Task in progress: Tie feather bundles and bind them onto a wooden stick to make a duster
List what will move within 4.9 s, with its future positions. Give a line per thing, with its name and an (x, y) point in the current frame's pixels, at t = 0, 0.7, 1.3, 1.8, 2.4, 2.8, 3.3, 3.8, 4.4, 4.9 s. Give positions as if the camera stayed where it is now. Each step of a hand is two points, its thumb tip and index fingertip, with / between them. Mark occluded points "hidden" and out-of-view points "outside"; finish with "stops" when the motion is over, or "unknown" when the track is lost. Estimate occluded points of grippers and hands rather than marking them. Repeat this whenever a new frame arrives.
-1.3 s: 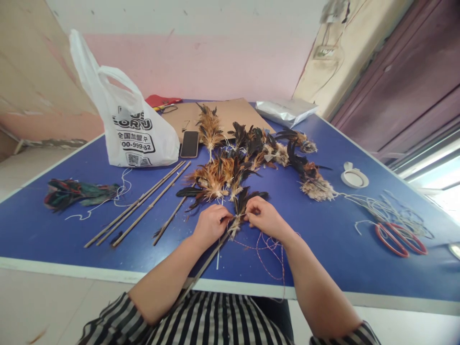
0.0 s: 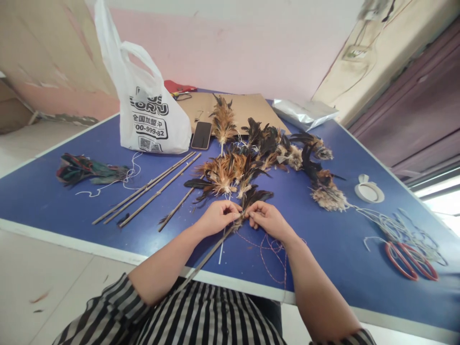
wooden stick with feathers: (226, 235) (228, 232) (226, 231) (225, 230) (241, 229) (250, 228) (251, 212) (249, 214) (245, 216) (245, 216)
pink string: (273, 251) (275, 252) (275, 250) (274, 250) (279, 252) (285, 252) (282, 247) stops
left hand: (239, 215)/(237, 217) (245, 211)/(241, 210) (241, 208)/(240, 205) (239, 206)/(234, 202) (250, 209)/(252, 202) (272, 217)/(267, 210) (262, 208)/(261, 205) (265, 204)/(260, 205) (262, 201)/(255, 204) (260, 198)/(255, 203)
right hand: (250, 214)/(248, 215) (249, 208)/(247, 209) (250, 206)/(249, 208) (249, 207)/(247, 209) (266, 199)/(259, 200) (278, 200)/(276, 197) (268, 198)/(267, 197) (264, 200)/(264, 199) (264, 202)/(264, 199) (268, 199)/(265, 198)

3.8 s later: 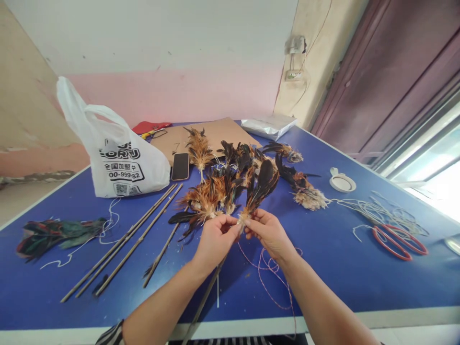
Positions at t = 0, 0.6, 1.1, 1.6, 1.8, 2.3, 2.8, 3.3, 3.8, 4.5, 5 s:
left hand: (245, 226)/(242, 227) (241, 223)/(237, 227) (239, 221)/(236, 226) (241, 224)/(239, 232) (240, 224)/(240, 228) (238, 220)/(234, 221) (238, 222)/(236, 224) (238, 220)/(234, 221) (238, 222)/(237, 225) (238, 222)/(235, 223) (243, 226)/(244, 231)

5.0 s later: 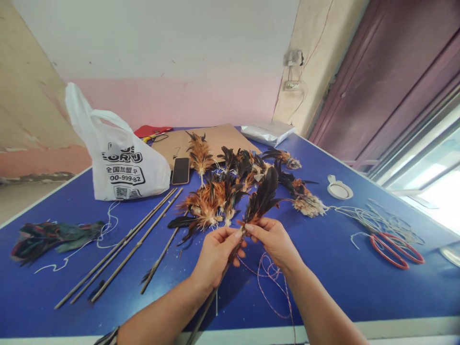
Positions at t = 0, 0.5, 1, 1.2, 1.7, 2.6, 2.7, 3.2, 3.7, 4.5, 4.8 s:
wooden stick with feathers: (234, 249) (238, 255) (229, 250) (225, 250) (198, 235) (191, 241) (190, 241) (197, 243) (200, 248) (205, 246) (204, 247)
pink string: (271, 272) (272, 271) (272, 271) (272, 275) (273, 273) (291, 269) stops
black and brown feather bundle: (231, 199) (231, 199) (231, 199) (231, 199) (231, 199) (225, 204) (232, 200) (218, 207) (221, 200) (226, 199) (233, 199)
left hand: (243, 232)/(244, 237) (248, 237)/(249, 247) (240, 230)/(244, 241) (236, 226)/(240, 235) (208, 211)/(215, 215) (198, 214)/(206, 214) (198, 215)/(207, 215) (204, 217)/(212, 220) (211, 221)/(217, 229) (220, 229)/(222, 224) (217, 226)/(218, 230)
right hand: (247, 225)/(246, 230) (249, 218)/(245, 227) (261, 215)/(249, 217) (248, 234)/(240, 226) (255, 255)/(252, 264) (231, 218)/(236, 221) (237, 215)/(240, 219) (216, 225)/(220, 224) (214, 225)/(219, 228) (217, 223)/(225, 230) (217, 223)/(223, 231)

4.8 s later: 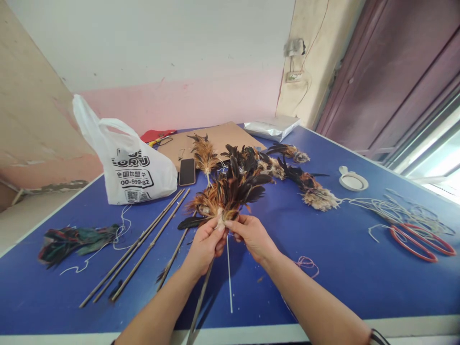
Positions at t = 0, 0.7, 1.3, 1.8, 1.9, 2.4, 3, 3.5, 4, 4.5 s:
wooden stick with feathers: (215, 245) (215, 246) (209, 247) (202, 246) (202, 246) (198, 242) (201, 242) (205, 244) (210, 245) (213, 245)
left hand: (226, 224)/(228, 228) (228, 226)/(229, 234) (218, 220)/(217, 229) (207, 221)/(211, 218) (208, 221)/(212, 219) (202, 216)/(205, 213) (205, 216)/(209, 214) (209, 216)/(215, 215) (218, 218)/(219, 219) (220, 219)/(223, 226)
right hand: (226, 221)/(233, 229) (228, 224)/(226, 217) (234, 215)/(233, 208) (231, 218)/(228, 214) (228, 220)/(224, 213) (242, 212)/(241, 214) (233, 206)/(234, 208) (239, 210)/(244, 209) (224, 216)/(232, 220) (226, 217)/(226, 221)

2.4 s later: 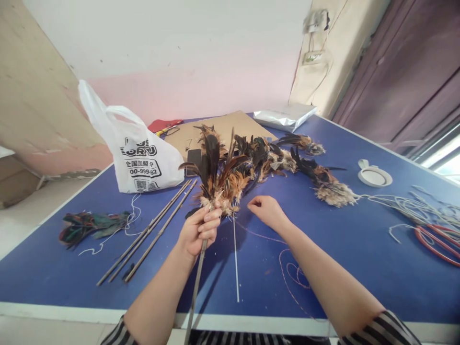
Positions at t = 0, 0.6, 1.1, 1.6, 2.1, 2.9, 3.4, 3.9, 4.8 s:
wooden stick with feathers: (206, 233) (209, 233) (213, 235) (218, 237) (221, 237) (222, 236) (204, 242) (209, 239) (170, 250)
pink string: (293, 271) (293, 271) (293, 271) (293, 271) (293, 271) (293, 271) (296, 276) (322, 274) (302, 250)
orange and black feather bundle: (243, 182) (241, 182) (249, 185) (240, 189) (241, 188) (243, 192) hidden hidden hidden
left hand: (210, 207)/(213, 204) (213, 208)/(217, 206) (217, 208)/(224, 207) (226, 210)/(227, 211) (229, 211)/(232, 218) (231, 215)/(232, 221) (215, 211)/(219, 217) (228, 224)/(227, 232) (198, 237)/(205, 241)
right hand: (251, 205)/(249, 207) (241, 198)/(242, 200) (248, 202)/(253, 202) (233, 208)/(241, 213) (234, 209)/(235, 213) (233, 217)/(231, 201) (244, 215)/(239, 225) (235, 252)/(240, 257) (231, 261)/(235, 276)

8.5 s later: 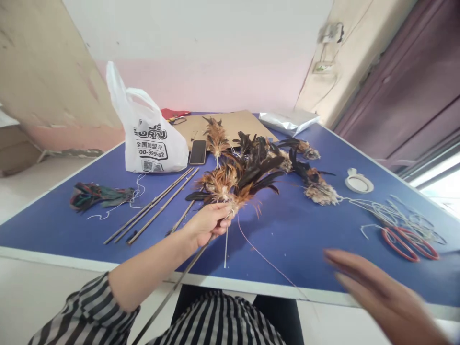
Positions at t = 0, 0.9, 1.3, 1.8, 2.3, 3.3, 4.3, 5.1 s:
wooden stick with feathers: (216, 230) (223, 229) (225, 229) (212, 231) (202, 212) (199, 207) (226, 211) (227, 211)
pink string: (266, 260) (271, 280) (272, 279) (268, 278) (246, 247) (242, 248) (253, 244) (256, 244)
brown feather bundle with dark tips: hidden hidden hidden hidden (240, 174) (246, 178) (249, 184) (248, 179)
left hand: (237, 208)/(236, 212) (236, 220)/(242, 224) (236, 218)/(239, 227) (219, 213)/(224, 211) (207, 191)/(208, 190) (202, 187)/(203, 185) (235, 189)/(236, 190) (243, 196)/(241, 193)
right hand: (328, 271)/(323, 254) (237, 225)/(238, 233) (241, 222)/(242, 232) (228, 222)/(224, 227) (241, 198)/(239, 202) (248, 195)/(249, 194) (237, 200)/(236, 203) (238, 200)/(238, 203)

